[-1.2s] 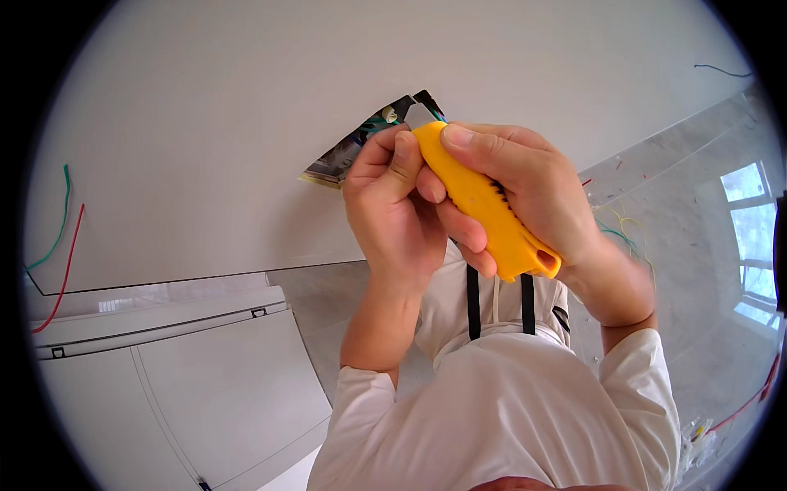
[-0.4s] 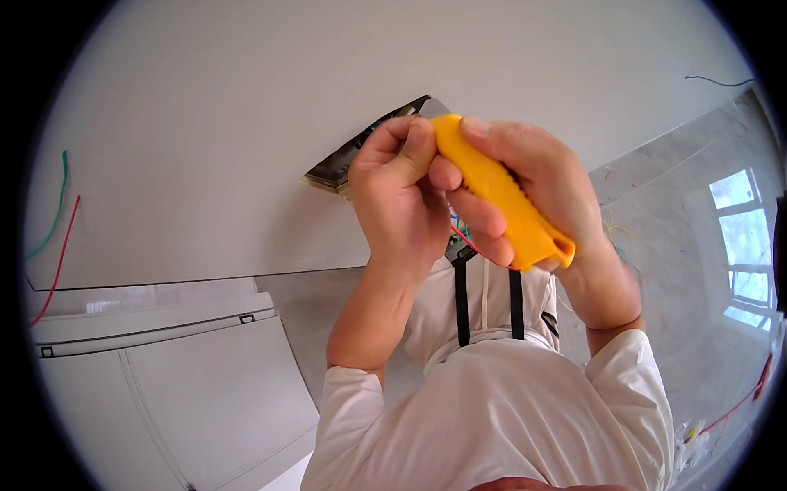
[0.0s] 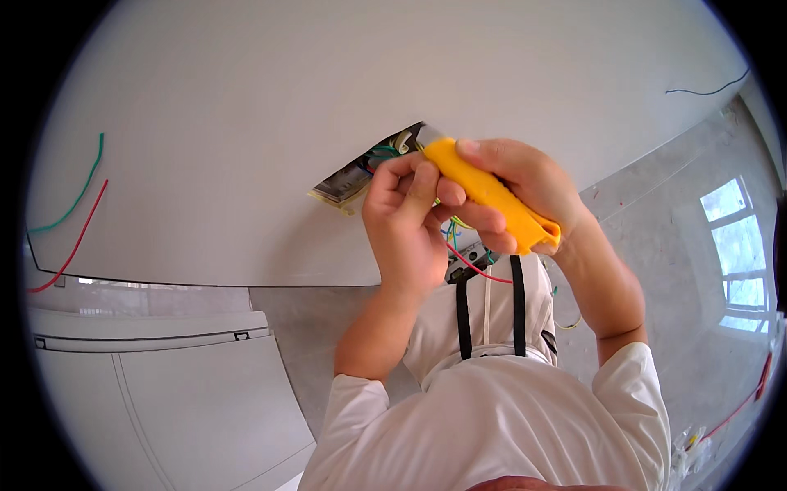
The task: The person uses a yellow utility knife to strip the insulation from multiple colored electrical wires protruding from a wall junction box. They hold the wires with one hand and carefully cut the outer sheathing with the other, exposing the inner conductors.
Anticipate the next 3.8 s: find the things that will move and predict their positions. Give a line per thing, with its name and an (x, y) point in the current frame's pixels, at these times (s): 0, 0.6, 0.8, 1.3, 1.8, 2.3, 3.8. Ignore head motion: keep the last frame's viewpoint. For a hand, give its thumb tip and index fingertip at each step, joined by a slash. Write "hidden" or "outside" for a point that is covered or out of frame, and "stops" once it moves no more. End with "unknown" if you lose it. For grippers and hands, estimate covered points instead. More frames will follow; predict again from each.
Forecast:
yellow utility knife: (483, 193) (503, 220) (494, 226) (479, 223) (494, 239) (565, 282) (545, 281)
bundle of colored electrical wires: (437, 203) (422, 170) (419, 168) (414, 167) (417, 174) (457, 204) (455, 213)
left hand: (421, 166)/(431, 167) (444, 167)/(471, 176) (444, 159)/(462, 172) (436, 153)/(461, 151) (446, 175)/(467, 186) (421, 134)/(425, 123) (383, 190)/(410, 121)
right hand: (472, 151)/(467, 204) (473, 175)/(475, 218) (467, 172)/(469, 214) (445, 173)/(457, 214) (463, 200)/(482, 240) (571, 267)/(536, 244) (564, 261)/(527, 243)

